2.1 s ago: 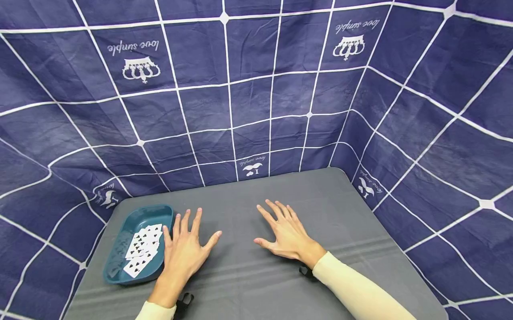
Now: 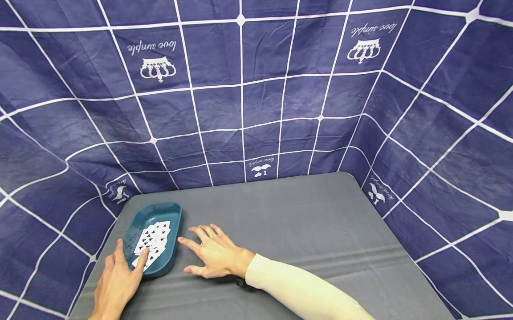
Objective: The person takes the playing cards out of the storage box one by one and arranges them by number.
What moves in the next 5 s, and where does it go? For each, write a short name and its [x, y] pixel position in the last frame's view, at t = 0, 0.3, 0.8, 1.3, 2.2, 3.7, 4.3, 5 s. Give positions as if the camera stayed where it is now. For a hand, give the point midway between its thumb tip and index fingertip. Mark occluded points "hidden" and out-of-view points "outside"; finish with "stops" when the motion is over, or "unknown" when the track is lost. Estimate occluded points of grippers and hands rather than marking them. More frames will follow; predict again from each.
teal plastic storage box: [151, 239] [153, 239] [161, 234] [170, 232] [190, 228] [226, 226] [229, 227] [230, 228]
eight of clubs card: [145, 241] [146, 241] [154, 238] [163, 235] [182, 230] [216, 228] stops
left hand: [123, 247] [125, 250] [137, 252] [148, 250] [169, 247] [208, 243] [213, 244] [213, 244]
right hand: [173, 258] [165, 262] [174, 258] [185, 254] [204, 248] [240, 247] [243, 240] [220, 226]

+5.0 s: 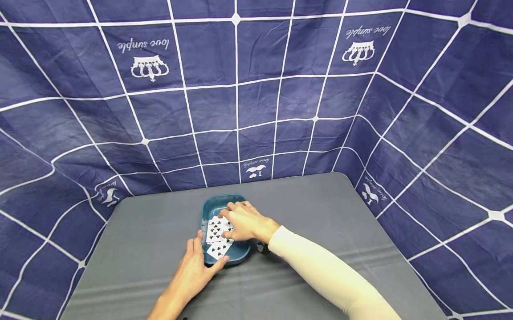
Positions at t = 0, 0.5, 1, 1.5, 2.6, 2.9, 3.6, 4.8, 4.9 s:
eight of clubs card: [215, 230] [215, 231] [215, 231] [218, 227] [243, 224] [249, 225] [265, 239] [275, 256] [275, 256]
right hand: [215, 228] [208, 233] [209, 235] [211, 231] [233, 227] [241, 228] [257, 243] [268, 262] [268, 262]

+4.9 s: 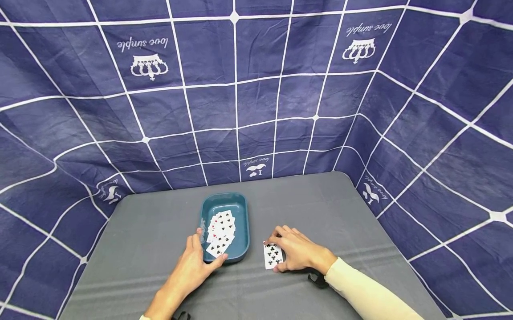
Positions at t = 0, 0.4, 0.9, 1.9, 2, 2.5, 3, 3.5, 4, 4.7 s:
right hand: [266, 261] [266, 260] [259, 250] [216, 220] [214, 220] [211, 222] [215, 224] stops

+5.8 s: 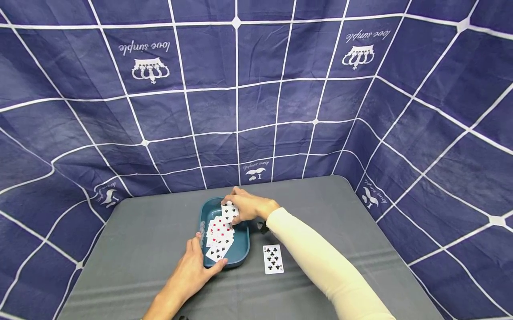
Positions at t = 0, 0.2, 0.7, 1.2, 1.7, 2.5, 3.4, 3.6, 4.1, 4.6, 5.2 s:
six of spades card: [230, 212] [233, 209] [241, 199] [254, 195] [258, 197] stops
right hand: [222, 216] [225, 213] [235, 205] [248, 200] [254, 201] [257, 206] [258, 202] [258, 199] [256, 196] [248, 195] [233, 199]

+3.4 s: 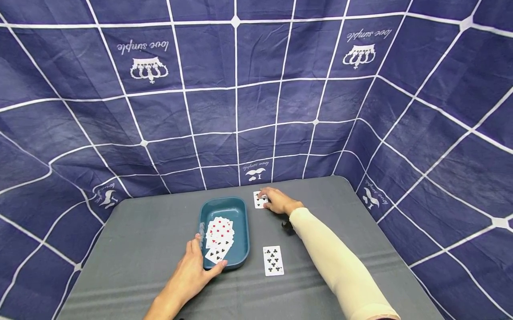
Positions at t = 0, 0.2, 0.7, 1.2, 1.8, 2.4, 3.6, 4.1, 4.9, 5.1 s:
right hand: [258, 203] [258, 200] [256, 197] [248, 195] [232, 199] [217, 208] [211, 233] stops

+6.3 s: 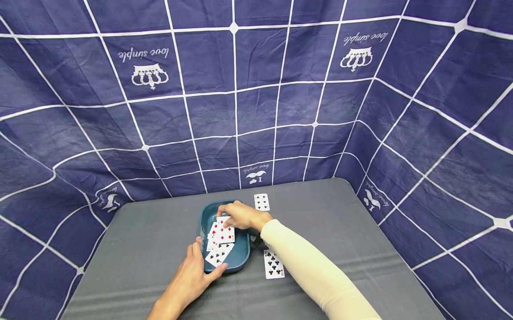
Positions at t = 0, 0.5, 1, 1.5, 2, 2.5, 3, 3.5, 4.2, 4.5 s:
six of diamonds card: [224, 230] [234, 219] [241, 210] [257, 203] [274, 203] [282, 203] stops
right hand: [215, 225] [222, 211] [234, 201] [251, 196] [267, 195] [277, 195] stops

